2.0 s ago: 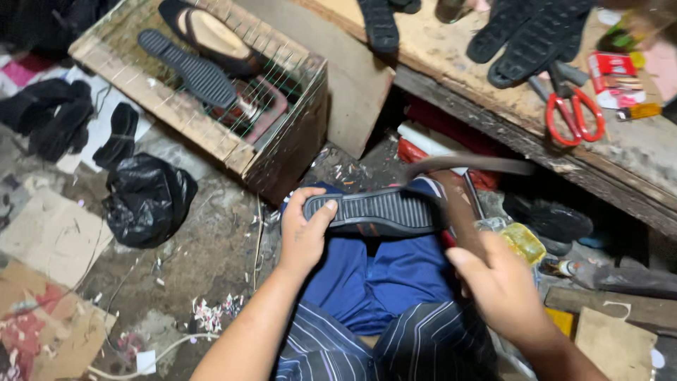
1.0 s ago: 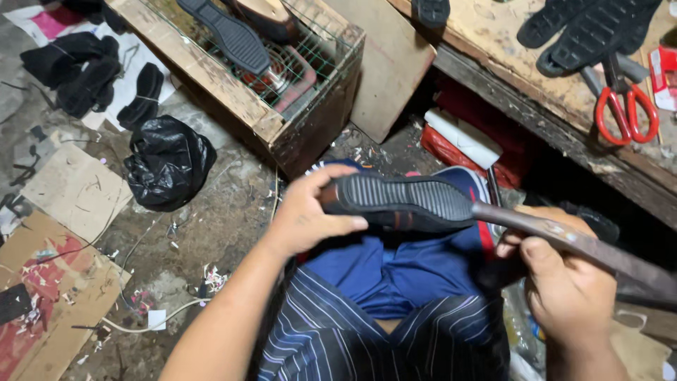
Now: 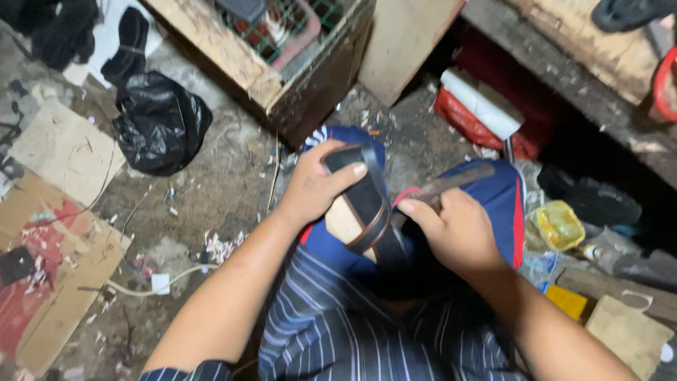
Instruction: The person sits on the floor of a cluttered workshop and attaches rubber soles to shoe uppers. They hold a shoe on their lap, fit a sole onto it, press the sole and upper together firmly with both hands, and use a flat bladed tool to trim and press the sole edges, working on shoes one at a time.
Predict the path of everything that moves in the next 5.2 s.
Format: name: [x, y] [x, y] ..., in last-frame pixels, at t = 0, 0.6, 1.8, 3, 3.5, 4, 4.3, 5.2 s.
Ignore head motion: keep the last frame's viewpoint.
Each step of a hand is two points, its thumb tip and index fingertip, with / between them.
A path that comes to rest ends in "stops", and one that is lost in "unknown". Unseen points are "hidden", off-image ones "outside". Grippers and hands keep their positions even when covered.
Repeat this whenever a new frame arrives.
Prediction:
black shoe with brown strap and rubber sole: [366, 212] [360, 211] [381, 211] [364, 197] [347, 192] [351, 162] [357, 161] [346, 151]
flat curved metal blade tool: [446, 184] [430, 180] [451, 157] [475, 197] [445, 226] [443, 216] [456, 200] [461, 209]
left hand: [363, 171]/[362, 158] [354, 171]/[353, 157] [375, 153]/[375, 156] [405, 254]/[397, 219] [322, 193]/[333, 182] [358, 203]/[348, 170] [364, 203]/[347, 166] [351, 195]/[345, 161]
right hand: [408, 208]/[423, 210] [401, 183]/[405, 191] [420, 161]/[423, 166] [449, 207]/[449, 201] [403, 248]/[419, 236] [397, 223]/[420, 226] [410, 206]/[430, 214] [401, 210]/[419, 206]

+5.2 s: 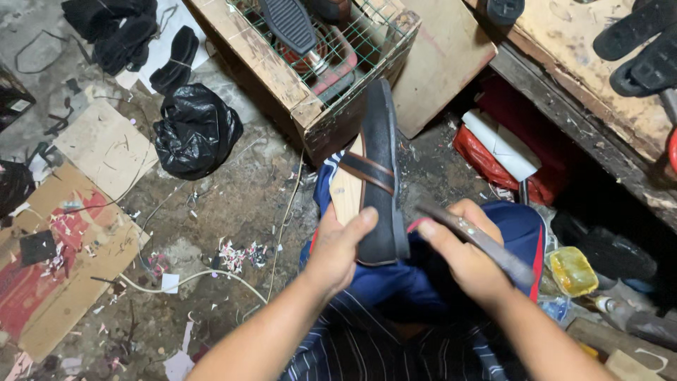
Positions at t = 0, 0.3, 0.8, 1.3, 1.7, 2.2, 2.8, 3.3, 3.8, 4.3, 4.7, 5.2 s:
black shoe with brown strap and rubber sole: [373, 175] [380, 209] [374, 234] [380, 239] [378, 235] [385, 238] [387, 242] [390, 240] [395, 232] [396, 210] [402, 207] [388, 214]
flat curved metal blade tool: [478, 241] [459, 279] [456, 254] [434, 206] [460, 252] [473, 244] [476, 231] [483, 222] [468, 182] [476, 172] [560, 293] [510, 251]
left hand: [375, 216]/[371, 184] [307, 179]/[350, 168] [336, 155]/[362, 168] [364, 159]/[370, 173] [365, 158]/[389, 176] [376, 158]/[380, 167] [378, 156]/[388, 165] [384, 153]/[394, 167] [384, 152]/[391, 174] [424, 216]/[400, 169] [432, 248]/[434, 170] [416, 255]/[412, 183]
right hand: [419, 236]/[437, 234] [418, 277]/[440, 259] [408, 265]/[420, 261] [403, 243]/[412, 240] [409, 261]/[421, 255] [410, 252]/[428, 250] [424, 239]/[441, 241] [422, 227]/[446, 229] [421, 188]/[429, 194] [439, 188]/[447, 189] [463, 254]/[489, 256] [442, 257]/[466, 255]

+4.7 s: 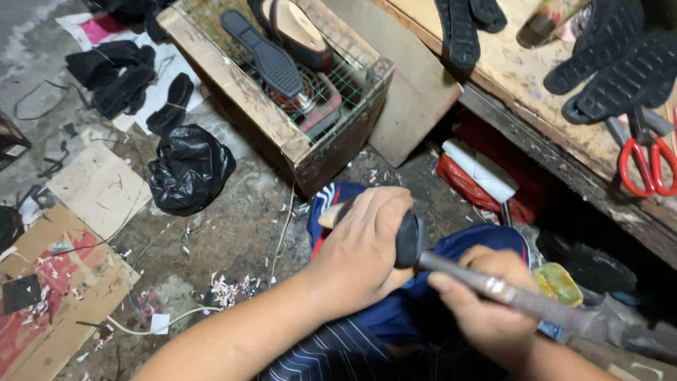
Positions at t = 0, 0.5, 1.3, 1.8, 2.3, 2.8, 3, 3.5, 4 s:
black shoe with brown strap and rubber sole: [386, 231] [375, 238] [350, 254] [370, 259] [402, 245] [399, 238] [397, 238] [395, 235] [410, 258]
flat curved metal blade tool: [534, 304] [488, 268] [472, 291] [498, 269] [552, 293] [510, 259] [507, 267] [498, 276] [543, 306]
left hand: [417, 269]/[411, 196] [403, 276]/[393, 209] [382, 297]/[376, 237] [409, 298]/[389, 235] [445, 300]/[441, 255] [445, 296]/[445, 258] [443, 299]/[443, 262] [445, 297]/[443, 257] [380, 204]/[366, 197]
right hand: [445, 273]/[470, 274] [428, 277]/[450, 274] [397, 307]/[427, 299] [429, 298]/[454, 276] [506, 298]/[521, 299] [467, 273]/[478, 279] [462, 284]/[480, 285] [450, 278]/[470, 277] [489, 316]/[512, 313]

